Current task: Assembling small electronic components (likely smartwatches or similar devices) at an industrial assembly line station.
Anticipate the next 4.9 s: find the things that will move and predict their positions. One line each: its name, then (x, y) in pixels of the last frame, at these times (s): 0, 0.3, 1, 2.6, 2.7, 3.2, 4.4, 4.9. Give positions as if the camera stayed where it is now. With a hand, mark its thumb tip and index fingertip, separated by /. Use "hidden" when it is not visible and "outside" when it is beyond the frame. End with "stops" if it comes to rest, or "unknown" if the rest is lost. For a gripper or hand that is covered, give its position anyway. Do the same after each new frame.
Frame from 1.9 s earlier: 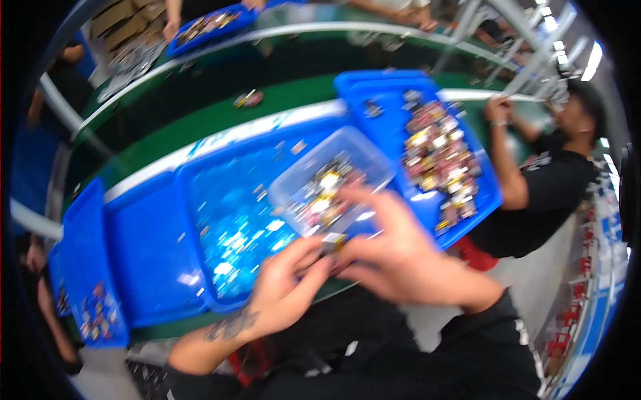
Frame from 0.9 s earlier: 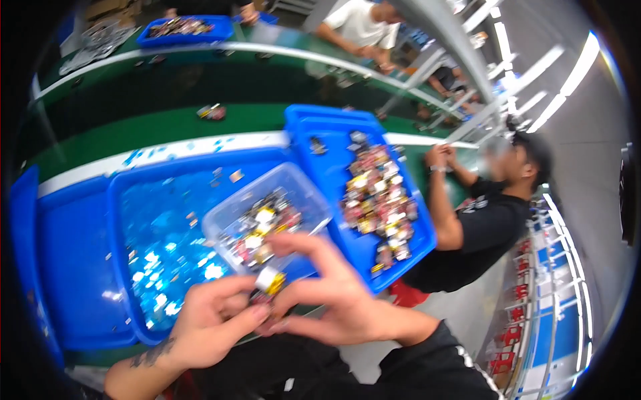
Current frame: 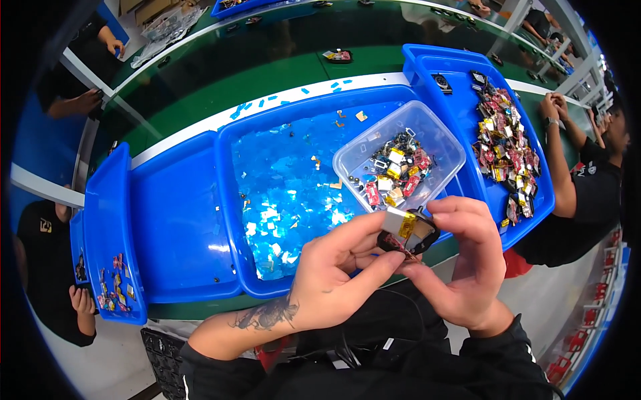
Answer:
black watch case with red circuit board and battery: (407, 232) (415, 263) (406, 245) (409, 228) (410, 229) (410, 241) (423, 266) (419, 275)
left hand: (391, 258)/(399, 215) (395, 275)/(413, 229) (398, 264)/(403, 223) (400, 247)/(404, 218) (400, 248)/(403, 217) (396, 254)/(408, 219) (394, 294)/(421, 273) (394, 302)/(411, 283)
right hand: (409, 264)/(438, 219) (421, 272)/(446, 260) (409, 285)/(435, 238) (414, 266)/(424, 247) (414, 266)/(423, 246) (414, 268)/(426, 254) (419, 285)/(434, 276) (416, 296)/(436, 289)

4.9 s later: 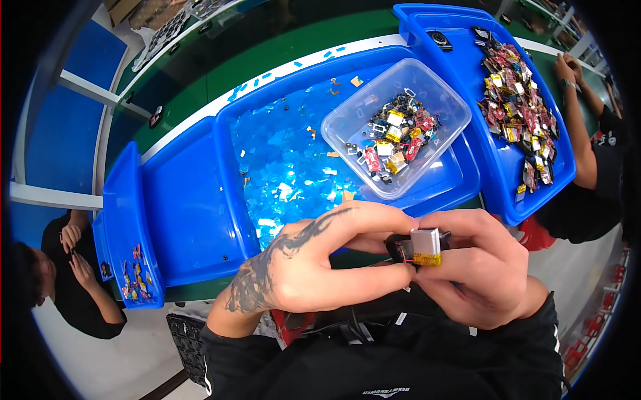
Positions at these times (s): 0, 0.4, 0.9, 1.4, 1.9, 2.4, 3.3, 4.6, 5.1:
black watch case with red circuit board and battery: (419, 247) (414, 247) (409, 243) (410, 236) (419, 260) (422, 297) (400, 278) (369, 242) (334, 235)
left hand: (393, 277)/(408, 256) (394, 269)/(407, 258) (392, 270)/(401, 264) (376, 263)/(388, 253) (387, 285)/(402, 236) (384, 310)/(399, 278) (387, 304)/(382, 259) (388, 242)/(364, 214) (381, 225)/(366, 193)
right hand: (419, 271)/(436, 264) (414, 270)/(428, 263) (414, 267)/(415, 258) (415, 271)/(417, 265) (414, 282)/(420, 276) (425, 289)/(443, 298) (408, 293)/(415, 286) (391, 236)/(388, 186) (403, 222)/(393, 172)

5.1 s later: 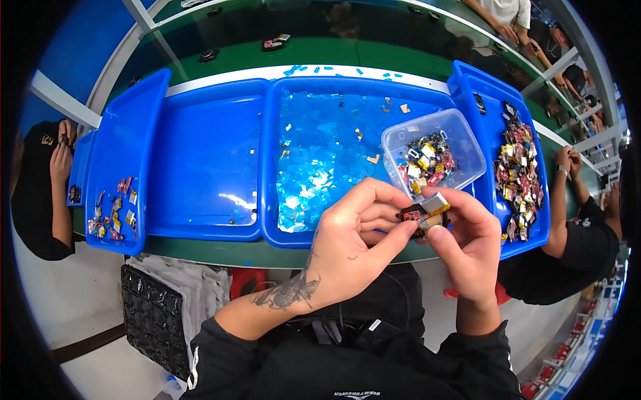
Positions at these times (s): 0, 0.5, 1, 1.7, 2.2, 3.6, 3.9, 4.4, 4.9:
black watch case with red circuit board and battery: (425, 214) (395, 44) (374, 50) (433, 32) stops
black watch case with red circuit board and battery: (275, 42) (275, 42) (275, 42) (275, 42) (275, 42) (275, 42) (275, 42) (390, 36) (222, 52)
left hand: (409, 228)/(402, 200) outside (86, 170)/(79, 110) (276, 112)/(281, 100) (274, 112)/(279, 103) (320, 71)/(307, 45) (334, 63)/(322, 40) (374, 52)/(373, 21) (231, 54)/(213, 55)
right hand: (425, 231)/(427, 191) (399, 64)/(401, 55) (375, 60)/(380, 56) (516, 167)/(518, 159) (512, 193)/(517, 187) (524, 193)/(527, 181) (532, 213)/(537, 198) (527, 225)/(531, 212) (524, 221)/(529, 205)

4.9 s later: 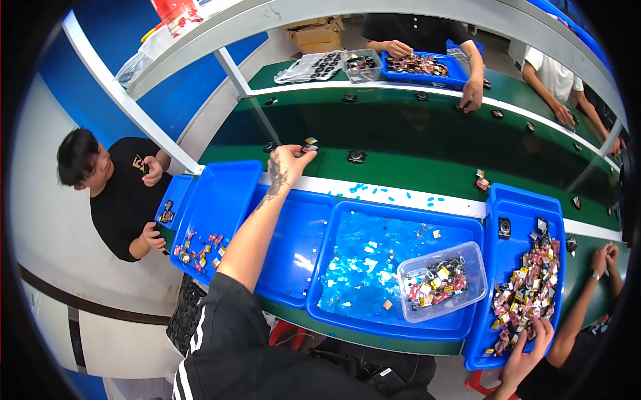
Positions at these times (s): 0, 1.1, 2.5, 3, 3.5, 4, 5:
black watch case with red circuit board and battery: (482, 181) (390, 203) (370, 239) (371, 195) (404, 196) (438, 197) (530, 221)
black watch case with red circuit board and battery: (309, 146) (354, 162) stops
left hand: (315, 154)/(301, 149) (373, 206)/(380, 206) (351, 243)/(366, 241) (379, 195)/(375, 188) (441, 167)/(433, 162) (465, 224)/(457, 213) (387, 235)/(389, 228)
right hand: (527, 336)/(536, 321) (527, 334)/(531, 327) (530, 331)/(532, 326) (531, 329)/(533, 324) (522, 324)/(527, 321) (532, 319)/(539, 309) (555, 320)/(555, 321)

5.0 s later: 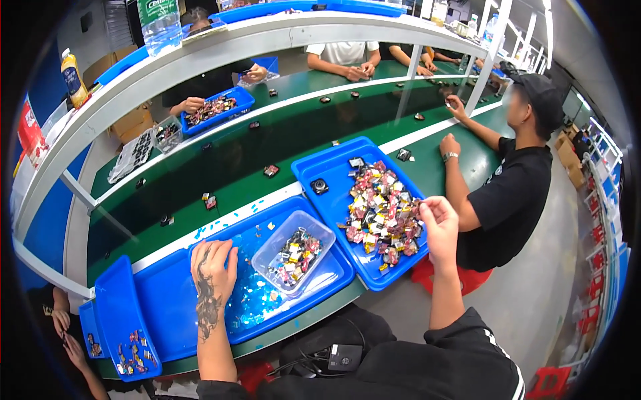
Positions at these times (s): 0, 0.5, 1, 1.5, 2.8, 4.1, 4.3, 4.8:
red circuit board with wired battery: (411, 212) (397, 205) (410, 212) (397, 212) (376, 243) (326, 272) (324, 272) (335, 281)
right hand: (421, 205)/(422, 206) (398, 207)/(398, 200) (415, 204)/(413, 202) (394, 216)/(396, 207) (379, 239)/(376, 230) (336, 280)/(333, 270) (335, 281)/(332, 272) (334, 291)/(332, 283)

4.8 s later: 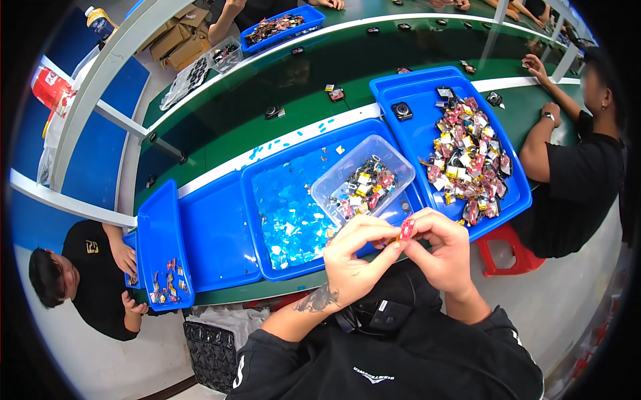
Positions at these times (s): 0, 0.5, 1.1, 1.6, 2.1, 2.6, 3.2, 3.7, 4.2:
red circuit board with wired battery: (406, 231) (404, 251) (391, 251) hidden hidden hidden hidden hidden hidden
tangle of red circuit boards with batteries: hidden hidden hidden hidden hidden hidden (495, 119) (466, 176) (436, 178)
left hand: (397, 242)/(396, 229) (386, 259)/(397, 256) (375, 251)/(372, 239) (320, 257)/(317, 251) (321, 263)/(323, 259) (319, 268)/(321, 262) (320, 265)/(322, 258) (452, 207)/(437, 163) (431, 194)/(434, 190)
right hand: (402, 242)/(402, 232) (414, 246)/(402, 240) (405, 244)/(402, 239) unknown

